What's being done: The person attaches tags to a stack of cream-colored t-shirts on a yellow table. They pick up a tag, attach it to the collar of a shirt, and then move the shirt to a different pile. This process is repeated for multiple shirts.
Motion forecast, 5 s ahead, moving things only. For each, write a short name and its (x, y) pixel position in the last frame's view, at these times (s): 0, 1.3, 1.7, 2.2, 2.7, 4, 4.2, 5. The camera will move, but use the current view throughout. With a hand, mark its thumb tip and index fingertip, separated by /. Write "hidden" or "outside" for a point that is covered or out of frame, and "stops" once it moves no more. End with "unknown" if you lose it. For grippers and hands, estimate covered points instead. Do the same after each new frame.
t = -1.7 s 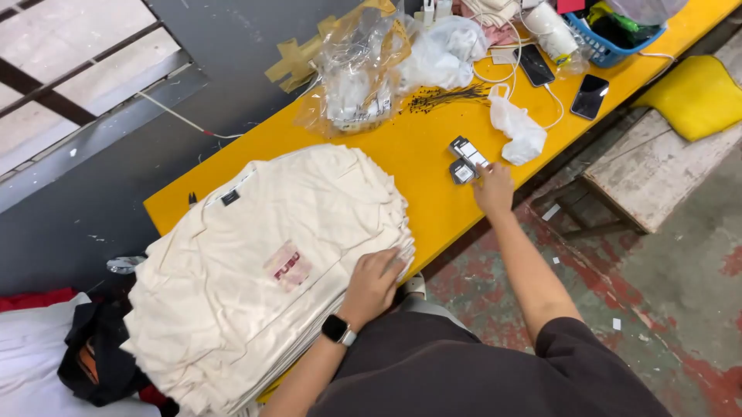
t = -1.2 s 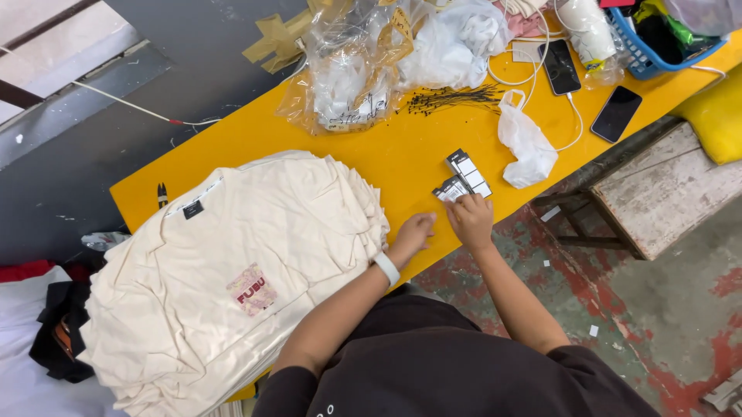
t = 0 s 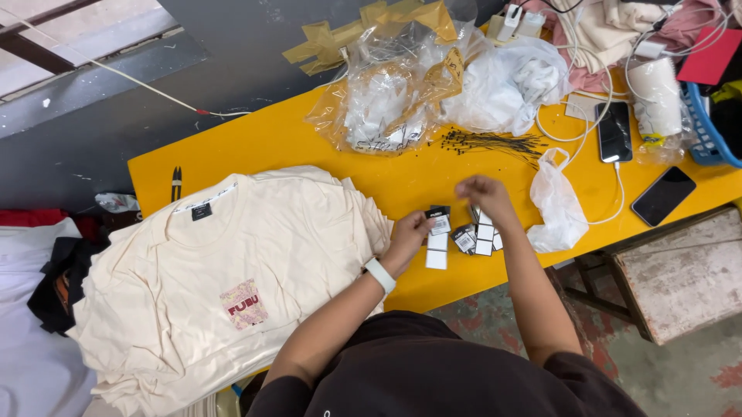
long black and white hang tag: (437, 241) (366, 259) (275, 327) (186, 338) (154, 340) (175, 277) stops
small barcode tag: (438, 220) hidden (274, 326) (178, 321) (145, 323) (135, 273) stops
thin black tag string: hidden (390, 238) (296, 282) (179, 314) (181, 306) (210, 215) (217, 214) (209, 211)
left hand: (433, 221)/(431, 228) (351, 262)/(365, 260) (266, 328)/(270, 319) (174, 323)/(162, 305) (148, 319)/(140, 311) (178, 251)/(175, 238) (179, 222)/(184, 214) (184, 213)/(184, 212)
right hand: (457, 188)/(457, 184) (404, 231)/(402, 232) (345, 243)/(339, 241) (181, 314)/(178, 315) (153, 310)/(154, 316) (197, 194)/(199, 190) (213, 200)/(208, 197) (208, 210)/(199, 202)

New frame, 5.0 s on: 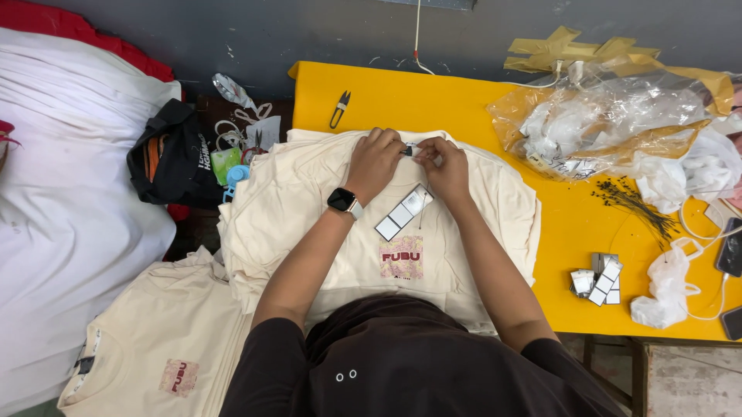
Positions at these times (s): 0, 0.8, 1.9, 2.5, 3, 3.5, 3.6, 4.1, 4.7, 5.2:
cream FUBU t-shirt: (388, 226) (389, 224) (384, 225) (384, 225) (393, 227) (394, 231) (392, 234) (407, 259) outside (427, 361)
long black and white hang tag: (403, 212) (402, 217) (400, 199) (400, 199) (400, 199) (401, 211) (400, 214) (406, 249) hidden hidden
small barcode tag: (417, 198) (417, 198) (417, 198) (417, 198) (417, 198) (395, 219) (393, 224) (410, 288) hidden hidden
thin black tag string: (420, 160) (392, 154) (384, 155) (384, 165) hidden hidden hidden hidden hidden hidden
left hand: (401, 152)/(403, 151) (412, 195)/(418, 191) (377, 160)/(371, 153) (380, 164)/(381, 162) (372, 218)/(381, 193) (253, 267)/(254, 269) (278, 295)/(275, 300) (242, 323)/(249, 322) outside (196, 332)/(157, 345)
right hand: (417, 158)/(418, 148) (385, 147)/(384, 143) (389, 151)/(387, 155) (383, 157)/(380, 163) (435, 251)/(447, 219) (531, 281)/(540, 292) (556, 277)/(564, 290) (589, 283)/(611, 275) (691, 295)/(712, 283) (646, 285)/(678, 251)

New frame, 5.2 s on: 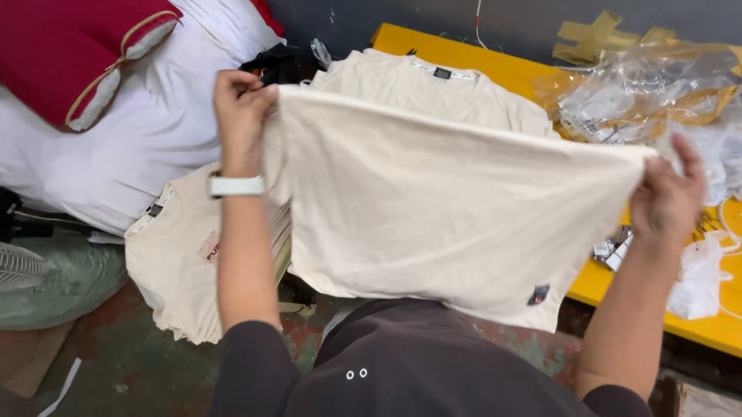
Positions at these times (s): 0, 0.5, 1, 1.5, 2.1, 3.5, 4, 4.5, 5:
cream FUBU t-shirt: (435, 203) (445, 191) (451, 195) (307, 258) (320, 345) (245, 296) (175, 216) (217, 221) (217, 221)
left hand: (275, 90)/(251, 82) (353, 111)/(344, 134) (326, 162)/(317, 148) (111, 311)/(102, 299) outside outside (50, 387)/(50, 391) (244, 325)/(244, 324) (324, 227)/(328, 222)
right hand: (645, 161)/(679, 139) (571, 175)/(590, 178) (605, 185)/(617, 158) (437, 167)/(428, 160) (377, 251)/(366, 252) (293, 167)/(286, 163) (232, 122)/(224, 126) (220, 241)/(224, 237) (270, 252)/(247, 226)

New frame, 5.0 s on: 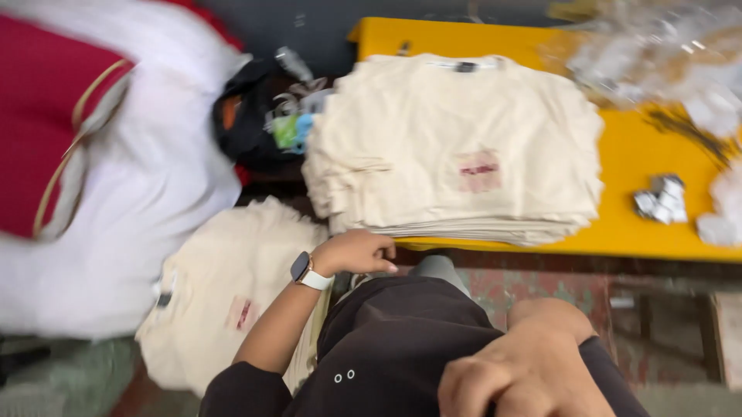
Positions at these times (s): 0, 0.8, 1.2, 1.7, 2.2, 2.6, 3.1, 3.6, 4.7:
long black and white hang tag: hidden (698, 188) (698, 188) (658, 207) (674, 205) (641, 200) (626, 193) (625, 191) (532, 149)
small barcode tag: hidden (646, 199) (609, 206) (600, 201) (604, 210) (626, 195) (608, 186) (614, 184) (530, 140)
thin black tag string: hidden hidden hidden hidden hidden hidden (691, 134) (656, 150) (586, 116)
left hand: (395, 266)/(390, 257) (602, 238)/(592, 233) (655, 190)/(627, 189) (630, 187)/(622, 190) (629, 193)/(620, 195) (654, 177)/(643, 175) (640, 167)/(631, 157) (647, 168)/(639, 160) (544, 127)/(551, 107)
right hand: (464, 371)/(398, 333) (636, 204)/(646, 200) (645, 197)/(648, 201) (678, 189)/(685, 189) (698, 184)/(704, 182) (686, 142)/(684, 142) (683, 139)/(686, 139) (671, 135)/(664, 134) (578, 116)/(582, 111)

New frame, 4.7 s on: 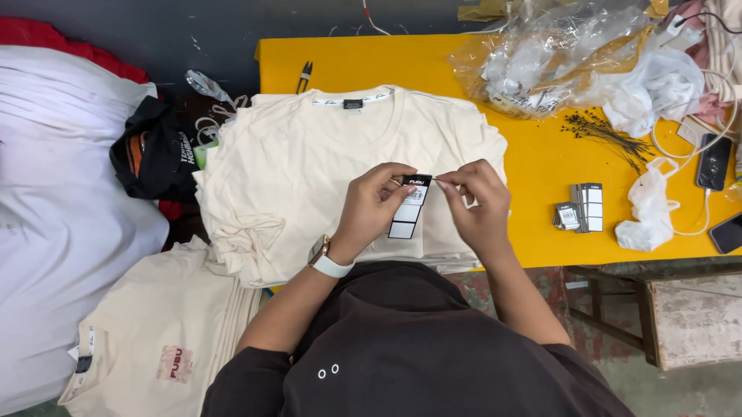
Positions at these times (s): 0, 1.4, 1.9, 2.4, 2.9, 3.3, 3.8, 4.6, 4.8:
long black and white hang tag: (408, 207) (320, 158) (354, 178) (354, 178) (354, 178) (354, 178) (354, 178) (354, 178) (353, 188)
small barcode tag: (414, 190) hidden (358, 161) (358, 161) (358, 161) (358, 161) (358, 161) (358, 161) (361, 155)
thin black tag string: (446, 181) (386, 161) (374, 129) (380, 134) (379, 133) (377, 128) (371, 123) (362, 123) (357, 128)
left hand: (412, 189)/(415, 169) (370, 160)/(369, 166) (346, 123)/(343, 105) (354, 117)/(353, 104) (352, 116)/(355, 107) (350, 109)/(348, 96) (353, 112)/(353, 99) (332, 126)/(334, 120) (349, 172)/(365, 168)
right hand: (440, 180)/(442, 176) (374, 165)/(362, 160) (372, 100)/(372, 88) (378, 107)/(377, 105) (377, 108)/(377, 105) (372, 107)/(371, 104) (367, 111)/(372, 102) (362, 113)/(365, 91) (348, 109)/(347, 94)

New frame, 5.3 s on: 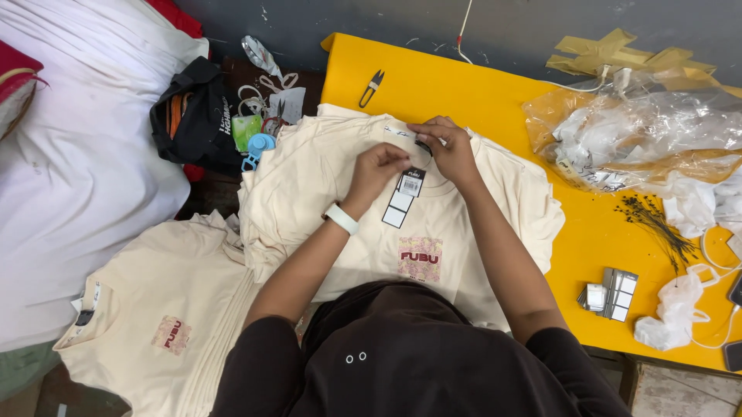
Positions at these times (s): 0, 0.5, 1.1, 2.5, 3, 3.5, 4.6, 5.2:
cream FUBU t-shirt: (406, 220) (404, 220) (404, 220) (410, 208) (414, 251) outside outside outside
long black and white hang tag: (403, 197) (404, 196) (402, 199) (402, 215) (407, 223) hidden hidden hidden
small barcode tag: (412, 181) (414, 180) (412, 183) (412, 202) (418, 211) hidden hidden hidden
left hand: (410, 162)/(408, 153) (406, 157)/(405, 151) (406, 157)/(405, 155) (230, 285)/(224, 279) (306, 290)/(293, 297) outside outside outside
right hand: (418, 135)/(410, 129) (418, 147)/(415, 151) (413, 150)/(411, 156) (531, 293)/(541, 302) (533, 307)/(544, 324) (673, 270)/(675, 295) (268, 390)/(258, 385) (267, 328)/(270, 331)

